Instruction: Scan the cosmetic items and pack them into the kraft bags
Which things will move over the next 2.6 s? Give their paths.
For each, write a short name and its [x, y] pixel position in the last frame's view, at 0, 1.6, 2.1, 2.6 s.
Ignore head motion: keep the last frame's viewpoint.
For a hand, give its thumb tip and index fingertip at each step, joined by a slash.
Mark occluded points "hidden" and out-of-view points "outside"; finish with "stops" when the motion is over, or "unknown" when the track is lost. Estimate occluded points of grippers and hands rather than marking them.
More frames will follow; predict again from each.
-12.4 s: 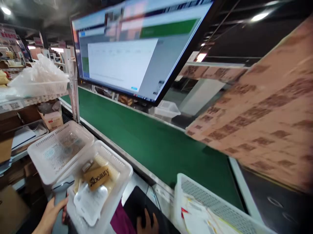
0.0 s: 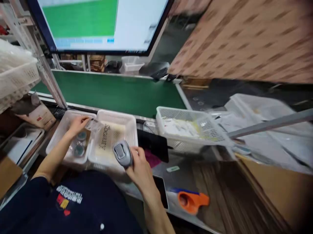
gray handheld barcode scanner: [122, 154] [114, 135] [119, 144] [123, 152]
kraft Sbeauty bag: [106, 136] [85, 118] [76, 132] [70, 133]
clear cosmetic packet with white label: [94, 125] [73, 146] stops
left hand: [85, 121]/[88, 121] [75, 122]/[75, 125] [70, 132]/[70, 133] [66, 131]/[65, 133]
right hand: [129, 165]/[124, 150] [109, 141]/[107, 127] unknown

